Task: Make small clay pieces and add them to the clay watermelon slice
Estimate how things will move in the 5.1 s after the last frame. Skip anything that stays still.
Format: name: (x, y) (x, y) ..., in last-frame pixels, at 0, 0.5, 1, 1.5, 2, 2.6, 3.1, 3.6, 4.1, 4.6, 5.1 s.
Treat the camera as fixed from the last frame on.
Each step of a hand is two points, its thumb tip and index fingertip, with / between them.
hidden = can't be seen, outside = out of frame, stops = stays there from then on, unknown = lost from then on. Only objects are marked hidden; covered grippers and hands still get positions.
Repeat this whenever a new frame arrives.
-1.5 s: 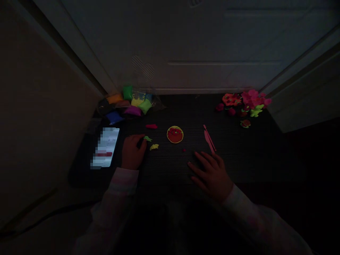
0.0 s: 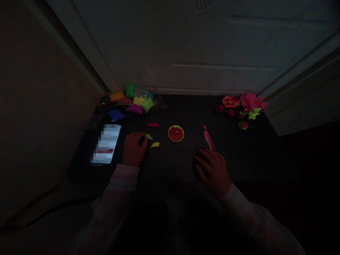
small red clay ball: (184, 149) (184, 149) (184, 149) (184, 149) (184, 149) (184, 149) (184, 149) (184, 149) (190, 154) (190, 164) (191, 164)
tiny green clay bit: hidden hidden hidden (197, 159) (186, 163) (190, 171) (188, 168) (177, 156) (182, 156) (184, 164) (184, 164)
left hand: (147, 138)/(147, 134) (147, 138)/(147, 134) (147, 138)/(147, 134) (176, 158)/(179, 155) (186, 166)/(189, 162) (190, 174)/(192, 173) (188, 171)/(190, 171) (177, 157)/(178, 158) (180, 158)/(182, 159) (183, 165)/(185, 167) (182, 165)/(184, 167)
right hand: (198, 166)/(195, 158) (195, 167)/(193, 158) (196, 171)/(194, 160) (208, 175)/(197, 161) (194, 181)/(188, 164) (197, 175)/(189, 163) (192, 174)/(186, 169) (190, 154)/(186, 146) (191, 159)/(187, 154) (193, 170)/(187, 163) (193, 172)/(188, 164)

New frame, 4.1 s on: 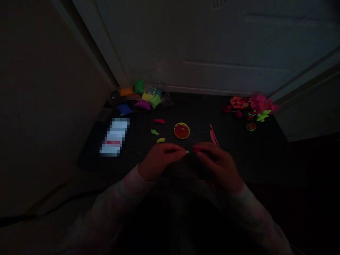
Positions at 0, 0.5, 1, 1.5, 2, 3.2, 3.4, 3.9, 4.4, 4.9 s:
small red clay ball: (196, 150) (196, 159) (196, 160) (194, 161) (192, 162) (191, 168) (190, 167) (190, 169) (188, 148) (187, 148)
tiny green clay bit: (188, 152) (190, 158) (189, 158) (191, 160) (189, 161) (189, 164) (189, 163) (189, 164) hidden hidden
left hand: (186, 153)/(187, 154) (188, 159)/(191, 161) (188, 160)/(189, 162) (189, 161)/(191, 163) (190, 164)/(190, 161) (187, 167)/(189, 167) (187, 166)/(187, 166) (190, 166)/(187, 166) (171, 150)/(172, 149) (163, 144)/(162, 137)
right hand: (197, 154)/(193, 150) (199, 165)/(193, 158) (198, 167)/(194, 159) (197, 168)/(193, 160) (195, 168)/(191, 162) (192, 174)/(189, 166) (192, 173)/(189, 166) (192, 173)/(189, 167) (191, 153)/(189, 149) (189, 151)/(188, 148)

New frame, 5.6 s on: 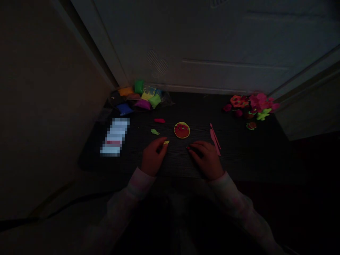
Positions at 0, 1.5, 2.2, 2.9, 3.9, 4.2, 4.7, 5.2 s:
left hand: (167, 145)/(167, 140) (179, 158)/(181, 157) (178, 171)/(182, 172) (155, 138)/(156, 138) (157, 137)/(159, 131) (163, 143)/(162, 138) stops
right hand: (190, 152)/(190, 147) (182, 158)/(181, 155) (184, 175)/(176, 173) (201, 163)/(204, 162) (202, 153)/(199, 152) (206, 153)/(203, 153) (209, 155)/(210, 150) (198, 157)/(199, 156)

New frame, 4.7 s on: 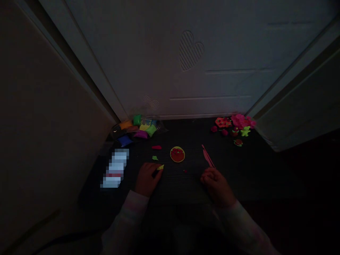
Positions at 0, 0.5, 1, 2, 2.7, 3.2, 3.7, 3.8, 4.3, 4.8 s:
right hand: (205, 177)/(206, 172) (197, 180)/(197, 179) (194, 180)/(196, 180) (200, 186)/(196, 176) (199, 187)/(196, 178) (201, 190)/(197, 180) (201, 191)/(197, 181) (202, 190)/(198, 180) stops

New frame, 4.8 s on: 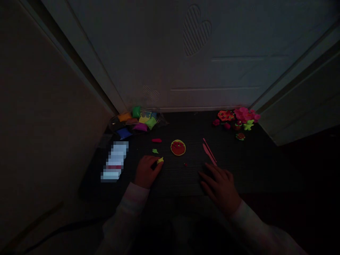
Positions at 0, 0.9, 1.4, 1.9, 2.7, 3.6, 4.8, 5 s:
small red clay ball: (185, 164) (185, 164) (185, 164) (185, 164) (185, 164) hidden (199, 184) (199, 184)
tiny green clay bit: hidden (204, 170) (198, 172) (189, 176) (188, 180) (203, 170) (202, 182) (202, 182)
left hand: (162, 163)/(161, 159) (161, 161)/(161, 156) (179, 174)/(181, 170) (188, 179)/(190, 176) (187, 181)/(187, 179) (186, 169)/(189, 161) (195, 188)/(202, 182) (194, 188)/(200, 182)
right hand: (203, 181)/(199, 173) (211, 179)/(204, 173) (208, 179)/(198, 176) (199, 188)/(190, 179) (191, 183)/(189, 184) (205, 171)/(204, 173) (207, 191)/(203, 184) (207, 191)/(203, 185)

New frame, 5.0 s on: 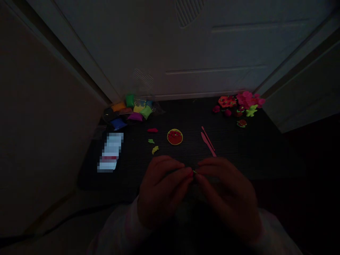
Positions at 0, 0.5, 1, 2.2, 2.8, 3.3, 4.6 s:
small red clay ball: (191, 174) (192, 179) (191, 180) (192, 182) hidden hidden hidden
tiny green clay bit: (194, 171) (195, 177) (194, 179) hidden hidden hidden hidden
left hand: (186, 177)/(192, 172) (192, 184)/(195, 178) (192, 185)/(195, 180) (193, 189)/(194, 181) (190, 183)/(193, 176) (172, 163)/(183, 159) (181, 172)/(183, 161)
right hand: (199, 180)/(195, 174) (200, 182)/(196, 179) (197, 183)/(196, 183) (204, 190)/(191, 182) (196, 185)/(185, 178) (192, 179)/(183, 174) (189, 177)/(183, 172)

